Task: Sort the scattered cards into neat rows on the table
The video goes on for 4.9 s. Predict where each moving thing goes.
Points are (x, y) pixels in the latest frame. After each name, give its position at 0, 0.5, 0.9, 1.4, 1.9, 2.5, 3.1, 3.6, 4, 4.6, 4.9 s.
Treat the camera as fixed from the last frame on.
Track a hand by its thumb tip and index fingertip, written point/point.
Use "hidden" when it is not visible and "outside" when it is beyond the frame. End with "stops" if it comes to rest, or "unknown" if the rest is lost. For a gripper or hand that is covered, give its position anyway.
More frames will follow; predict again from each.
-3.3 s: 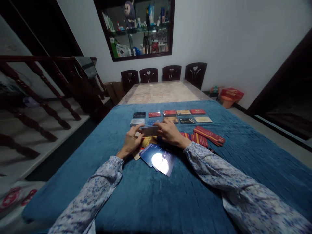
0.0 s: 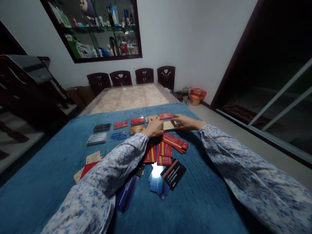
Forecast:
left hand: (163, 131)/(162, 129) (164, 129)/(164, 129) (164, 129)/(164, 129) (163, 129)/(165, 130) (164, 127)/(166, 128) (164, 128)/(167, 128) (162, 140)/(170, 137) (163, 141)/(166, 143) (162, 143)/(164, 144) (159, 142)/(164, 143) (158, 141)/(165, 140)
right hand: (175, 128)/(172, 125) (176, 126)/(174, 125) (175, 124)/(174, 125) (174, 124)/(173, 126) (176, 126)/(172, 126) (177, 126)/(171, 123) (174, 136)/(171, 133) (171, 145)/(173, 143) (172, 146)/(172, 143) (173, 140)/(174, 142) (174, 138)/(174, 139)

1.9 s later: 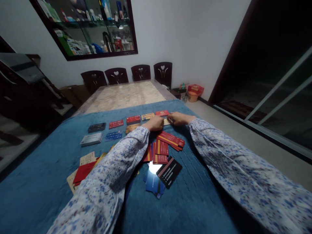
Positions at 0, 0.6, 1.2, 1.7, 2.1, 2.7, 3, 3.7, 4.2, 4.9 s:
left hand: (160, 125)/(162, 126) (160, 126)/(163, 126) (158, 138)/(166, 135) (159, 140)/(162, 141) (158, 141)/(161, 142) (155, 141)/(160, 141) (154, 139)/(162, 138) (155, 137)/(160, 132) (156, 135)/(160, 131) (157, 141)/(159, 133)
right hand: (173, 123)/(169, 123) (174, 123)/(168, 121) (171, 133)/(168, 131) (167, 143)/(170, 141) (169, 143)/(169, 141) (169, 138)/(171, 140) (170, 135)/(170, 137) (169, 138)/(167, 131) stops

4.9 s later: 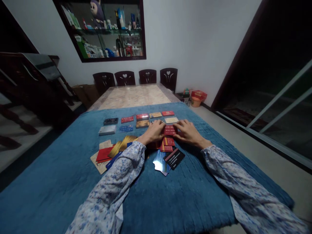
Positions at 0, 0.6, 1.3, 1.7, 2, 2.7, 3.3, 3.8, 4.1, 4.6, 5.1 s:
red card with yellow stripe: (169, 130) (157, 128) (136, 122) (129, 120) stops
left hand: (164, 135)/(166, 128) (150, 134)/(152, 129) (130, 127)/(133, 123) (125, 125)/(127, 122) (124, 124)/(126, 121) (123, 125)/(123, 125) (122, 125)/(125, 124) (122, 125)/(123, 123) (124, 122)/(125, 121) (132, 122)/(135, 124) (146, 127)/(150, 128)
right hand: (174, 135)/(172, 126) (162, 132)/(161, 128) (141, 126)/(142, 122) (136, 123)/(135, 120) (134, 122)/(133, 120) (133, 123)/(133, 121) (134, 122)/(133, 121) (133, 122)/(134, 120) (137, 118)/(135, 116) (147, 116)/(148, 118) (163, 120)/(164, 123)

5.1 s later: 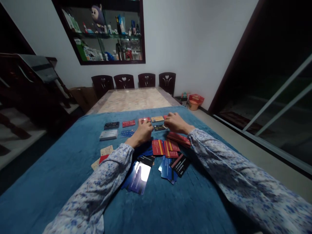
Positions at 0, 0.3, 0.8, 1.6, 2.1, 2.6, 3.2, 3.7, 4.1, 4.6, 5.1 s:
red card with yellow stripe: (175, 136) (175, 136) (177, 138) (176, 136) (175, 135) (174, 134) (174, 134) (175, 135) (175, 135) (172, 135) (162, 133)
left hand: (149, 132)/(153, 133) (160, 135)/(162, 136) (170, 140)/(174, 139) (168, 139)/(170, 141) (166, 135)/(174, 131) (166, 136)/(171, 132) (165, 137)/(171, 130) (168, 140)/(171, 132) (168, 140)/(171, 131) (166, 141)/(168, 135) (154, 139)/(157, 135)
right hand: (165, 124)/(166, 127) (173, 132)/(175, 132) (178, 142)/(180, 139) (179, 139)/(180, 141) (182, 134)/(178, 133) (180, 138)/(177, 131) (179, 138)/(177, 130) (179, 140)/(177, 130) (178, 140)/(177, 130) (177, 140)/(174, 132) (168, 138)/(167, 133)

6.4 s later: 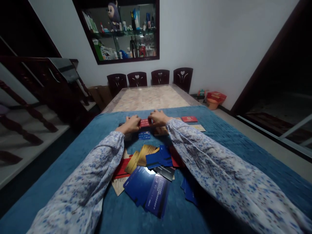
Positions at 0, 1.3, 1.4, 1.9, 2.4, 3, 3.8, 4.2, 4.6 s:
left hand: (139, 128)/(140, 125) (137, 129)/(139, 128) (137, 129)/(139, 128) (137, 129)/(140, 128) (137, 128)/(139, 126) (146, 123)/(148, 126) (171, 134)/(174, 135) (187, 142)/(188, 142) (193, 148)/(197, 146)
right hand: (150, 126)/(150, 123) (149, 128)/(149, 125) (149, 128)/(149, 125) (148, 127)/(149, 125) (150, 125)/(148, 120) (165, 117)/(163, 119) (197, 130)/(195, 133) (205, 142)/(205, 140) (207, 150)/(206, 147)

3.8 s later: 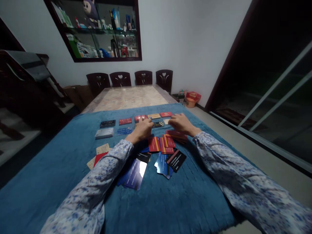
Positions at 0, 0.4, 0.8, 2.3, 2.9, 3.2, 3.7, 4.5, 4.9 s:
left hand: (149, 128)/(152, 129) (163, 133)/(163, 134) (168, 138)/(171, 137) (169, 135)/(168, 136) (165, 132)/(171, 129) (166, 133)/(171, 128) (165, 135)/(169, 128) (165, 135)/(169, 128) (165, 136)/(167, 131)
right hand: (170, 123)/(170, 126) (177, 132)/(177, 131) (178, 138)/(178, 136) (180, 134)/(178, 136) (180, 131)/(176, 129) (180, 132)/(176, 128) (180, 132)/(174, 127) (177, 136)/(174, 126) (176, 136)/(174, 127)

